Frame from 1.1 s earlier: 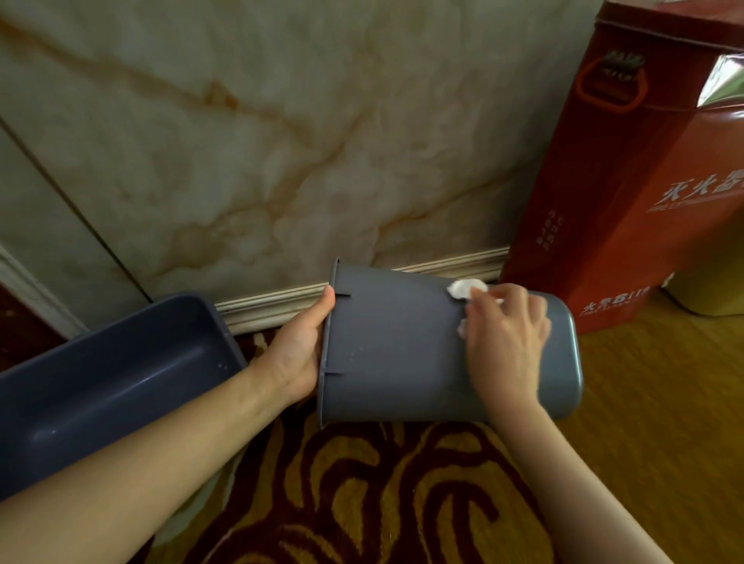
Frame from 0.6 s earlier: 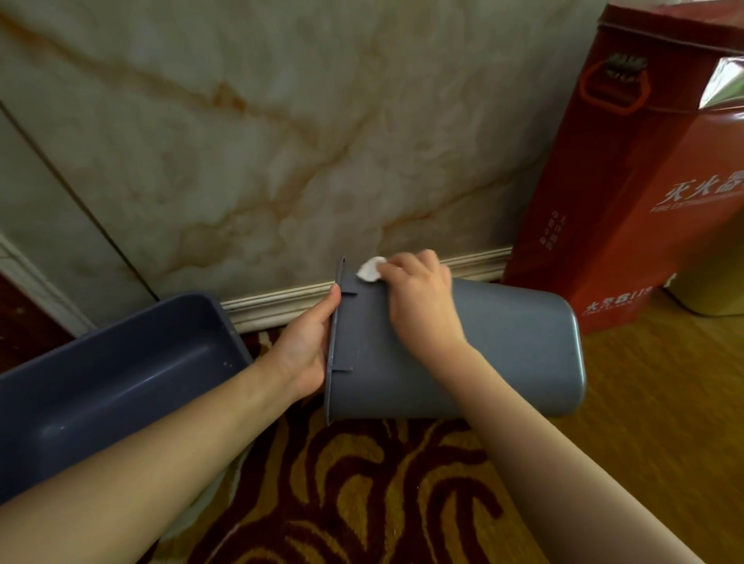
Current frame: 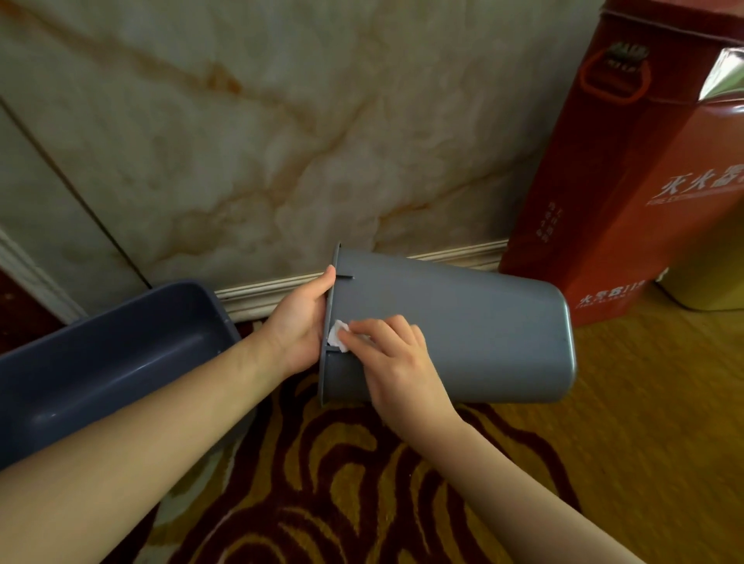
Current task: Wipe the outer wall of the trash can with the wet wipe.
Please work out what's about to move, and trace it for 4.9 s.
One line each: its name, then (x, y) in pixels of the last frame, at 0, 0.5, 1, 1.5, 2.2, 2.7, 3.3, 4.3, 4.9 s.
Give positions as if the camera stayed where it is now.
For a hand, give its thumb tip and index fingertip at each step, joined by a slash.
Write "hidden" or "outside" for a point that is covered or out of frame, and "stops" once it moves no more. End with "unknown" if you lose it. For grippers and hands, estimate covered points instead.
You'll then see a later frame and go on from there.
gray plastic trash can: (444, 331) (444, 330) (444, 324) (440, 322) (435, 375) (407, 347) (423, 333) (430, 337) (428, 339)
white wet wipe: (339, 336) (342, 318) (343, 352) (332, 401) (430, 437) (410, 336) (396, 296) (450, 290) (532, 331)
left hand: (335, 267)/(370, 282) (337, 266)/(374, 282) (338, 256)/(368, 272) (337, 255)/(366, 267) (351, 272)/(370, 304) (355, 283)/(377, 304) (359, 286)/(373, 303) (374, 290)/(388, 298) (376, 292)/(390, 304)
right hand: (368, 359)/(347, 333) (365, 328)/(350, 313) (368, 365)/(359, 343) (346, 408)/(338, 394) (444, 430)/(433, 427) (419, 349)/(415, 339) (414, 309)/(408, 296) (459, 304)/(452, 298) (517, 347)/(523, 307)

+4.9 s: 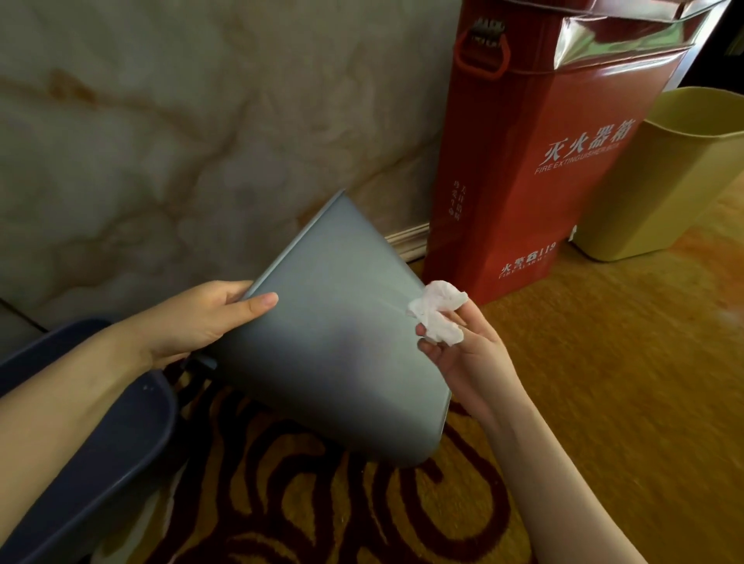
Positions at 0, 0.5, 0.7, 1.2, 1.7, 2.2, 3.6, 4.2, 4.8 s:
gray plastic trash can: (337, 337) (334, 339) (340, 339) (339, 335) (346, 335) (344, 328) (354, 323) (346, 327) (355, 326)
white wet wipe: (438, 310) (392, 304) (342, 279) (379, 290) (450, 346) (408, 355) (419, 446) (419, 449) (438, 421)
left hand: (274, 298)/(294, 308) (279, 298)/(298, 303) (284, 297)/(302, 305) (278, 299)/(301, 299) (292, 291)/(308, 300) (283, 295)/(305, 298) (302, 279)/(315, 296) (300, 259)/(308, 266) (313, 267)/(303, 255)
right hand: (427, 329)/(427, 289) (391, 299)/(386, 303) (354, 256)/(351, 254) (370, 310)/(371, 284) (450, 356)/(453, 338) (400, 373)/(401, 349) (423, 440)/(422, 433) (419, 485)/(411, 459) (436, 410)/(435, 411)

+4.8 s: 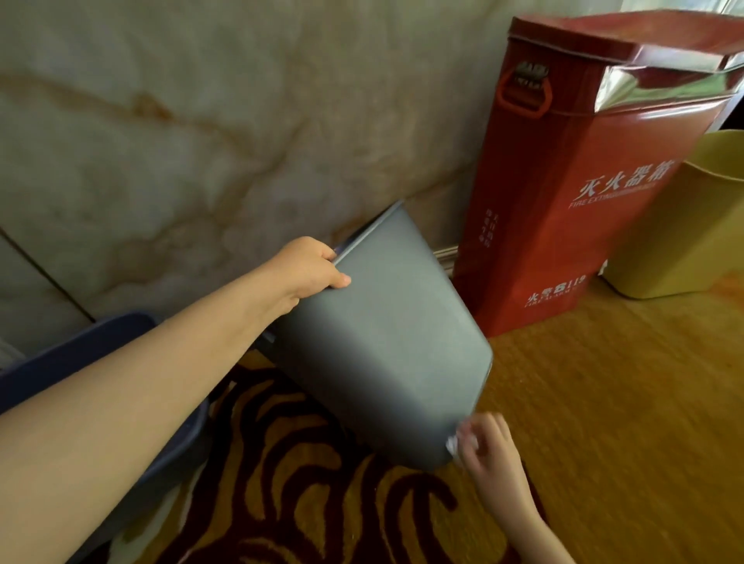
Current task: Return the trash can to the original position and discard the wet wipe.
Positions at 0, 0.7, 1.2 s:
gray plastic trash can: (384, 341) (267, 297) (279, 265)
white wet wipe: (458, 443) (358, 348) (297, 267)
left hand: (349, 281)/(339, 269) (240, 313)/(251, 302) (268, 324)/(266, 319)
right hand: (456, 433)/(456, 433) (360, 359)/(351, 343) (299, 259)/(308, 259)

